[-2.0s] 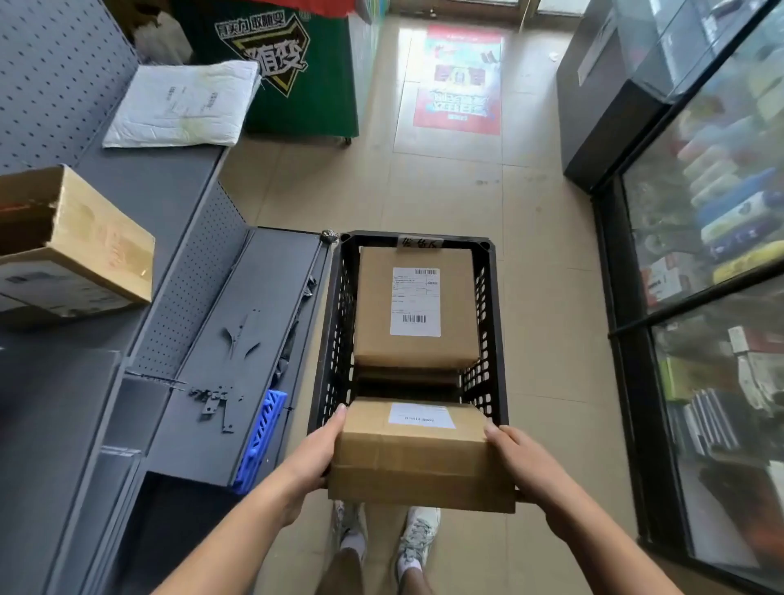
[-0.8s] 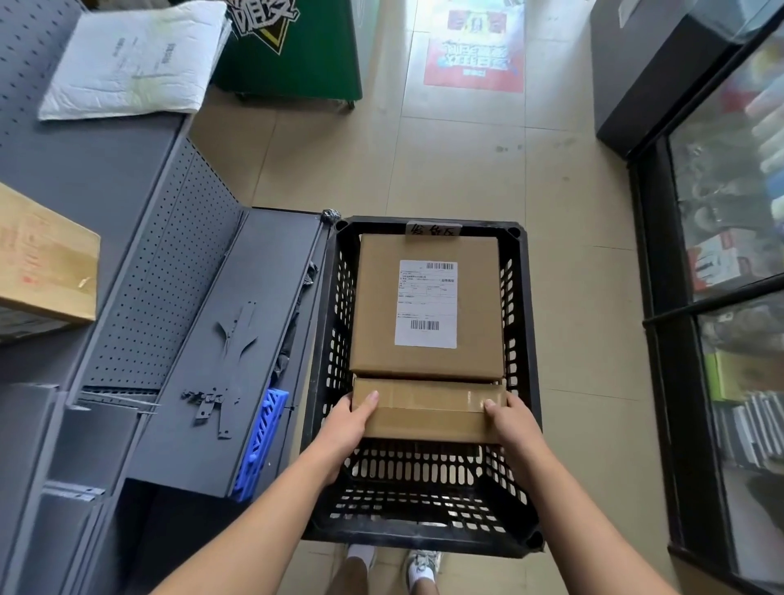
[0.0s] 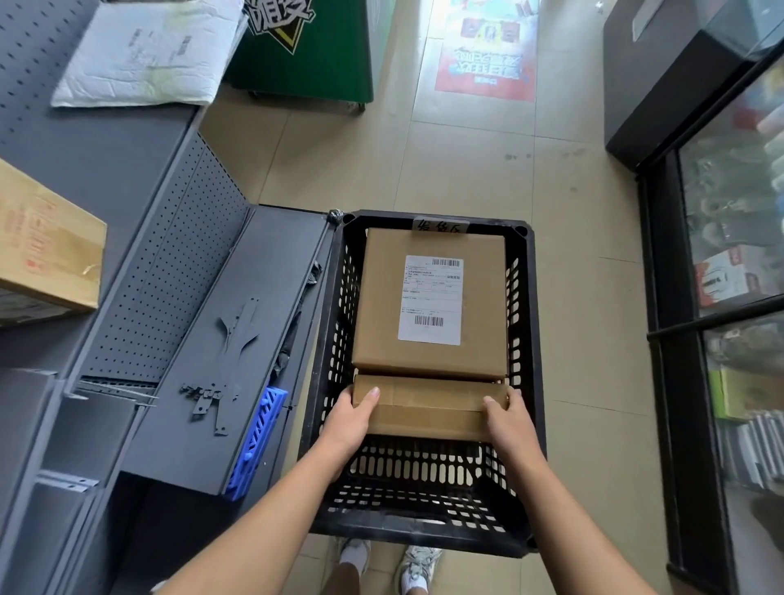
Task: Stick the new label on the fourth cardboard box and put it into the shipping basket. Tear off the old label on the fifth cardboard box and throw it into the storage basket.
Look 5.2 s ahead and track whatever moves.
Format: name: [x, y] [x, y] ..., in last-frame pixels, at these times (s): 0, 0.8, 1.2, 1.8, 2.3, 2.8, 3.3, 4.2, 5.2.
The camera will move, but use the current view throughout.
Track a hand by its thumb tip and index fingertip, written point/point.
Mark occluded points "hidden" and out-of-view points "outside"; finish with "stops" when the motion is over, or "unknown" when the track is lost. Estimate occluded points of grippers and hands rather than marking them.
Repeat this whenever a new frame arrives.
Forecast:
brown cardboard box with intact label: [430, 409] [416, 427] [416, 427] hidden hidden hidden hidden hidden hidden
left hand: [376, 385]/[365, 384] [271, 358]/[252, 310] outside unknown
right hand: [489, 397]/[502, 383] [418, 351]/[415, 310] [78, 401]/[79, 343] unknown

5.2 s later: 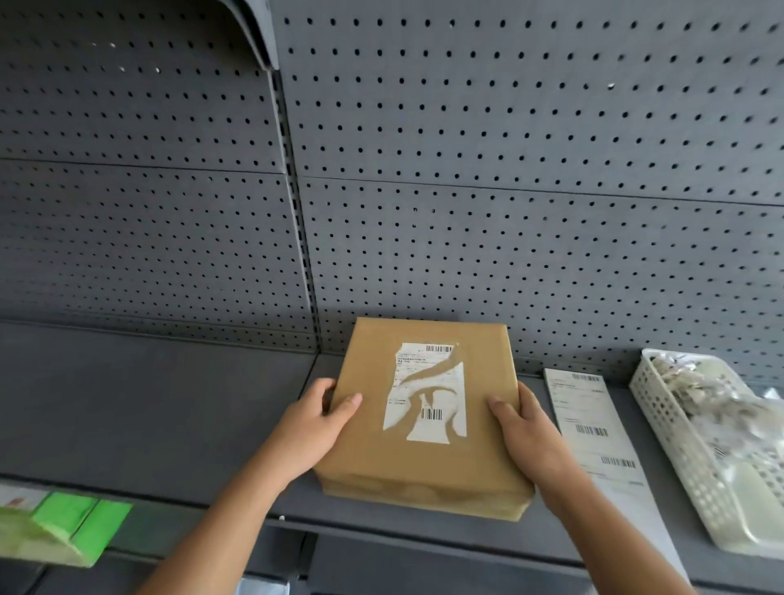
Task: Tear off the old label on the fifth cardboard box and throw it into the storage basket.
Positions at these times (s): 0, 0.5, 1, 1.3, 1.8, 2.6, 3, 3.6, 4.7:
brown cardboard box with torn label: [426, 415] [457, 428] stops
torn label scrap with barcode: [434, 350] [461, 366] [460, 365] [458, 365] [458, 365] hidden hidden hidden hidden
small white label scrap: [412, 363] [440, 378] stops
long curved white label scrap: [410, 391] [442, 403] stops
left hand: [359, 388]/[346, 378] [389, 402]/[369, 391] [402, 388]/[389, 351] [414, 376]/[416, 346] [413, 379]/[420, 357] [413, 381]/[419, 366] stops
right hand: [494, 395]/[493, 386] [520, 411]/[518, 408] [524, 395]/[544, 372] [514, 386]/[527, 357] [484, 376]/[474, 368] [448, 363]/[433, 362] [451, 364]/[435, 363] [449, 364]/[432, 361] [434, 356]/[431, 362]

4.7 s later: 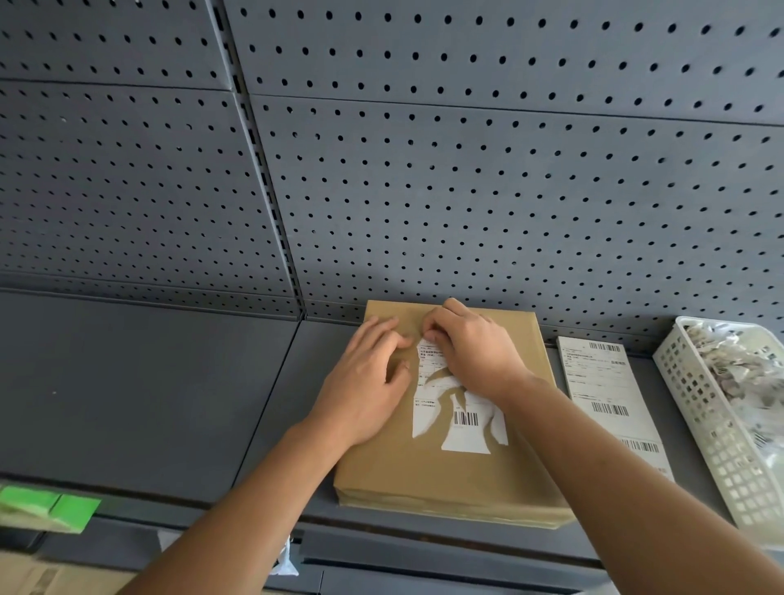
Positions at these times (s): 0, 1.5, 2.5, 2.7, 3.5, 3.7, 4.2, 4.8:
torn label scrap with barcode: hidden [514, 356] outside outside outside outside outside hidden
right hand: [432, 328]/[428, 334] [516, 338]/[510, 337] outside outside outside/[782, 367] [706, 368]/[691, 354] [550, 343]/[532, 340] [452, 343]/[436, 341]

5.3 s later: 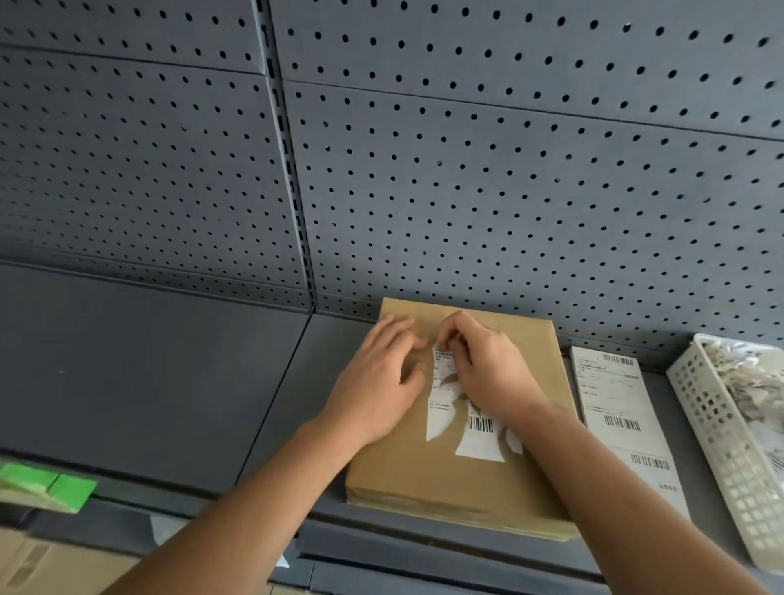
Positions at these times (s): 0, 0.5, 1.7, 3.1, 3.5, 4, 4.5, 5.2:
small white label scrap: [443, 363] [443, 363] [444, 359] [461, 363] [506, 352] [529, 355] [576, 368] [714, 407]
right hand: [460, 341]/[444, 342] [455, 339]/[443, 335] [461, 340]/[445, 337] [479, 352]/[460, 350] [540, 332]/[521, 330] [532, 348]/[537, 340] [595, 360]/[591, 351] [716, 399]/[708, 388]

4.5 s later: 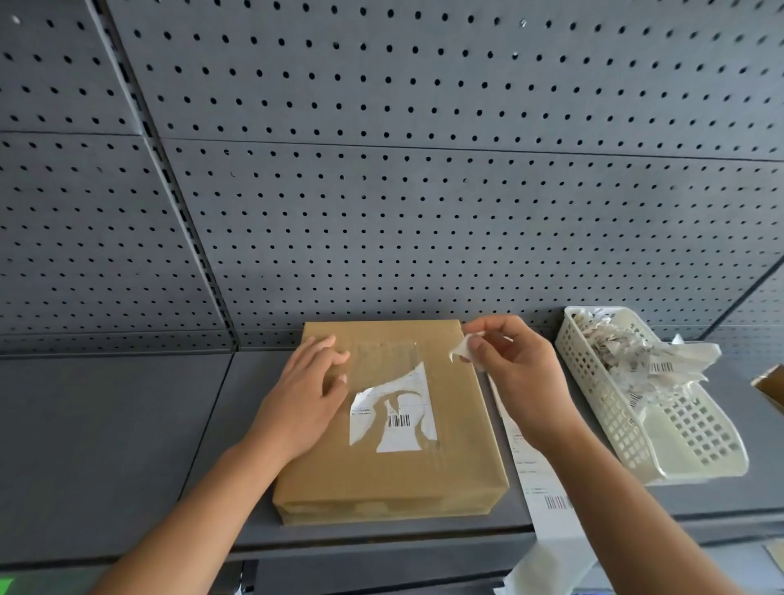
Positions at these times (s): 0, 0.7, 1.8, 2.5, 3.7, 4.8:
small white label scrap: [464, 350] [568, 358] [700, 358] [683, 378] hidden hidden
long curved white label scrap: [379, 391] [379, 391] [379, 391] [379, 391] [379, 391] [369, 419]
right hand: [474, 340]/[468, 333] [559, 351]/[555, 344] [716, 358]/[703, 349] [669, 367]/[662, 366] [573, 330]/[559, 312] [369, 399]/[364, 401]

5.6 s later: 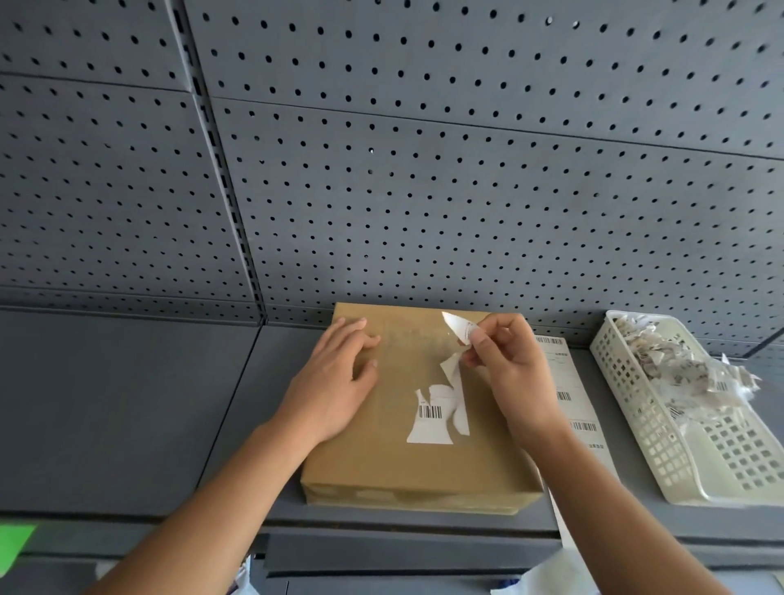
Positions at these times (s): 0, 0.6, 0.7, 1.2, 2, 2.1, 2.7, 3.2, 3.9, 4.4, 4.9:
long curved white label scrap: [463, 331] [519, 296] [512, 300] [507, 332] [517, 342] [521, 341] [589, 371] [635, 368] [776, 400] [765, 385] [700, 393]
right hand: [476, 334]/[480, 340] [528, 303]/[536, 296] [515, 314]/[521, 300] [501, 337]/[517, 326] [520, 340]/[511, 320] [527, 357]/[516, 315] [587, 348]/[588, 339] [637, 381]/[634, 349] outside outside/[783, 370] [723, 395]/[708, 388]

